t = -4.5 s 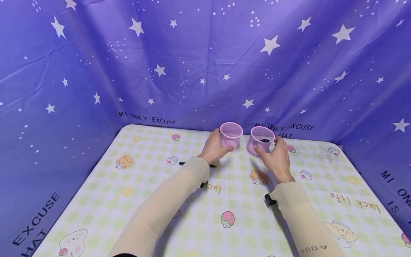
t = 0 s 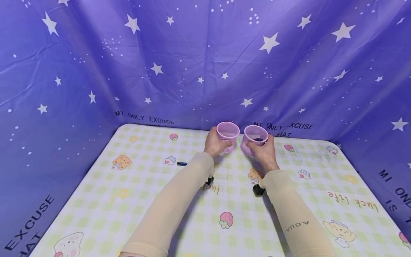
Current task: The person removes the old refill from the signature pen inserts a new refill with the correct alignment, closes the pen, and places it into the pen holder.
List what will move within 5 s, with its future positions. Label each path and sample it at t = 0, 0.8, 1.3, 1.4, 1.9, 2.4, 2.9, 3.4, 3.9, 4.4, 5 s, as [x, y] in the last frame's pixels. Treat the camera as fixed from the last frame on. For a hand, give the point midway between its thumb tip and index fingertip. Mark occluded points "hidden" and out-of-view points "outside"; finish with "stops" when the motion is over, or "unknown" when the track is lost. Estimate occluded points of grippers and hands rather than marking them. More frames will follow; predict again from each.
pink translucent pen holder: [227, 136] [224, 136] [222, 136] [221, 136] [218, 136] [215, 136] [213, 135] [211, 136] [209, 135] [206, 135] [203, 135]
pink translucent pen holder: [254, 140] [252, 140] [250, 140] [250, 140] [246, 140] [244, 139] [241, 139] [239, 139] [238, 139] [236, 139] [235, 139]
left hand: [231, 137] [228, 136] [226, 137] [226, 136] [222, 136] [220, 136] [218, 136] [215, 136] [213, 136] [211, 136] [208, 136]
right hand: [261, 139] [258, 139] [257, 139] [257, 139] [253, 139] [251, 138] [247, 138] [246, 138] [244, 138] stops

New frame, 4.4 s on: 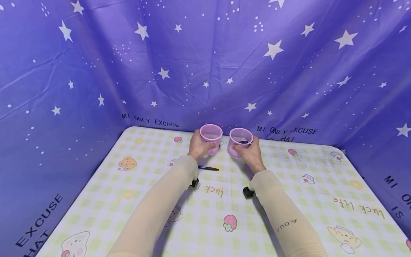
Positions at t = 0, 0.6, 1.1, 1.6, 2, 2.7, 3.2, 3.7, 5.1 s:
pink translucent pen holder: [211, 138] [208, 138] [206, 138] [202, 138] [201, 138] [199, 138] [198, 139] [195, 139] [192, 138]
pink translucent pen holder: [240, 143] [238, 143] [237, 143] [234, 142] [233, 142] [230, 142] [229, 142] [228, 142] [225, 142]
left hand: [215, 139] [212, 139] [210, 139] [206, 139] [205, 138] [202, 139] [202, 139] [199, 138] [196, 138]
right hand: [247, 142] [245, 142] [243, 141] [241, 141] [240, 141] [237, 141] [235, 141] [233, 141] [231, 140]

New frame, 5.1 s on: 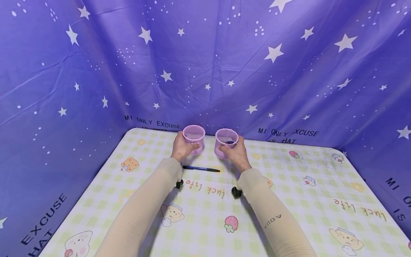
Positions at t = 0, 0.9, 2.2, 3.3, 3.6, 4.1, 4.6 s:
left hand: [198, 140] [195, 142] [200, 154] [199, 165] [198, 168] [195, 175] [195, 175]
right hand: [232, 142] [238, 145] [228, 158] [220, 162] [217, 168] [219, 175] [219, 176]

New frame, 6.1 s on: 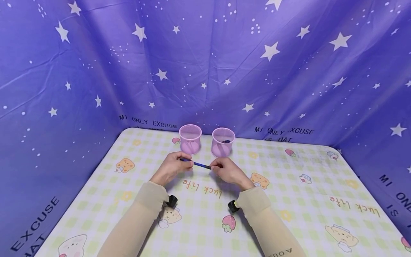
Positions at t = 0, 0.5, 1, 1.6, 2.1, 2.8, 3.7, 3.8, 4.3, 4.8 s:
left hand: [197, 162] [199, 163] [201, 162] [202, 160] [202, 160] [203, 160] [207, 166] [207, 165] [202, 162] [203, 164]

